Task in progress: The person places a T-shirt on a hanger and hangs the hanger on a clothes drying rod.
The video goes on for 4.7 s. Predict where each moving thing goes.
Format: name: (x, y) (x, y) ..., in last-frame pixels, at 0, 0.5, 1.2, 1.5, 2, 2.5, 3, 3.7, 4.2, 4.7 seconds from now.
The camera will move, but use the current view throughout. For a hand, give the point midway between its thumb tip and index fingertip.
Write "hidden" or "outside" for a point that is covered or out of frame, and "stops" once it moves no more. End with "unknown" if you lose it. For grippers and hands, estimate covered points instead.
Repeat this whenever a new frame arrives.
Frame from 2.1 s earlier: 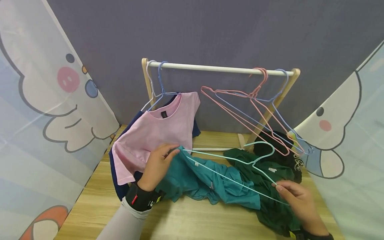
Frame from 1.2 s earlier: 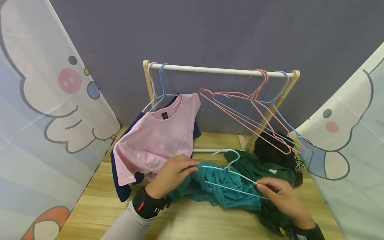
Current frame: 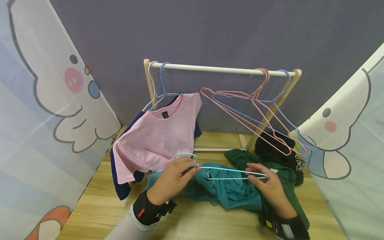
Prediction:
teal T-shirt: (216, 187) (210, 186) (206, 185) (207, 184) (207, 182) (211, 183) (211, 186) stops
mint green hanger: (203, 171) (203, 170) (197, 166) (192, 161) (189, 160) (194, 164) (205, 170) (206, 168) (217, 164) (213, 161)
left hand: (201, 173) (199, 173) (194, 163) (188, 163) (185, 162) (194, 168) (206, 174) (208, 176) (196, 171) (186, 168)
right hand: (249, 175) (222, 172) (223, 178) (229, 180) (248, 168) (249, 166) (224, 176) (217, 179) (230, 172) (242, 173)

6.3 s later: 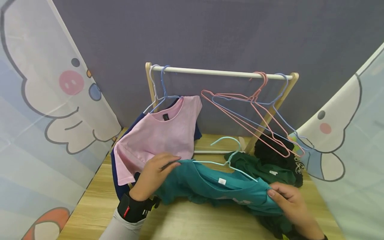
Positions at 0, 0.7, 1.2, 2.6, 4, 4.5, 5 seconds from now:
teal T-shirt: (216, 188) (231, 181) hidden (222, 174) (183, 158) (177, 159) (185, 142)
mint green hanger: (228, 165) (268, 150) hidden (229, 126) (185, 104) (182, 105) (182, 105)
pink T-shirt: (160, 139) (160, 139) (165, 142) (168, 144) (161, 144) (158, 142) (153, 137)
left hand: (179, 165) (168, 150) (152, 139) (135, 140) (140, 144) (139, 143) (159, 149)
right hand: (271, 198) (310, 196) unknown

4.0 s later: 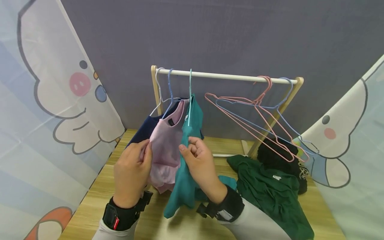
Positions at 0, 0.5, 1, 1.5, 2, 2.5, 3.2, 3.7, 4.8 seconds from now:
teal T-shirt: (187, 160) (181, 160) (189, 144) (189, 153) (184, 152) (185, 152) (185, 152) (185, 152) (183, 149)
dark green T-shirt: (271, 192) (271, 192) (271, 192) (271, 192) (275, 191) (273, 192) (265, 193) (250, 193) (236, 193)
pink T-shirt: (166, 145) (164, 143) (162, 137) (167, 131) stops
left hand: (145, 145) (144, 144) (164, 150) (166, 148) (154, 143) (153, 144) (154, 144) (154, 144) (147, 141)
right hand: (181, 144) (175, 147) (173, 152) (196, 156) (246, 173) (248, 199) (241, 205) (228, 207) (216, 217)

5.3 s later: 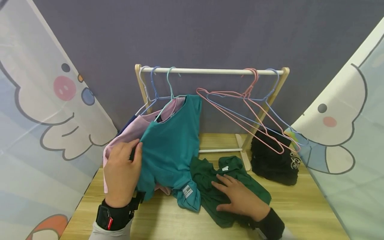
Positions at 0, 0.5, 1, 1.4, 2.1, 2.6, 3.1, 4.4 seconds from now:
pink wire hanger: (241, 109) (241, 109) (240, 110) (239, 111) (239, 110) (245, 114) (244, 147) (241, 156)
left hand: (135, 143) (137, 144) (137, 145) (137, 145) (138, 145) (138, 145) (137, 144) (209, 166)
right hand: (214, 199) (250, 140) (266, 129) (262, 133) (264, 132) (271, 143) (271, 174) (267, 185)

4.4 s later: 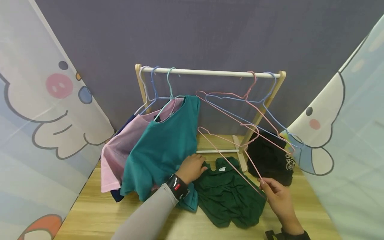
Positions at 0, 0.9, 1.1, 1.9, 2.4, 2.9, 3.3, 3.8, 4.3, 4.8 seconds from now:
dark green T-shirt: (229, 192) (229, 192) (229, 192) (227, 189) (220, 185) (216, 187) (216, 188) (217, 189) (220, 191) (217, 192)
pink wire hanger: (238, 156) (235, 159) (235, 159) (251, 154) (255, 159) (248, 166) (241, 169) (235, 170) (227, 173) (221, 173)
left hand: (206, 166) (205, 169) (206, 169) (204, 153) (192, 145) (180, 148) (184, 153) (192, 164) (201, 168) (213, 171)
right hand: (263, 185) (261, 187) (262, 187) (274, 186) (280, 191) (278, 195) (275, 197) (266, 195) (258, 194) (253, 193)

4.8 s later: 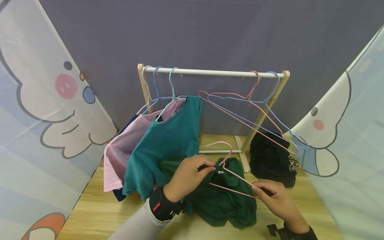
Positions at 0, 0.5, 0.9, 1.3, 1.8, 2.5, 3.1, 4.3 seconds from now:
dark green T-shirt: (219, 193) (220, 195) (220, 192) (220, 192) (221, 192) (221, 191) (226, 188) (227, 189)
pink wire hanger: (223, 173) (219, 173) (216, 168) (217, 169) (215, 168) (206, 161) (202, 158) (216, 165)
left hand: (215, 171) (220, 174) (215, 168) (215, 168) (213, 168) (204, 162) (198, 158) (214, 167)
right hand: (256, 194) (256, 191) (273, 172) (246, 169) (242, 176) (257, 177) (282, 171) (265, 161)

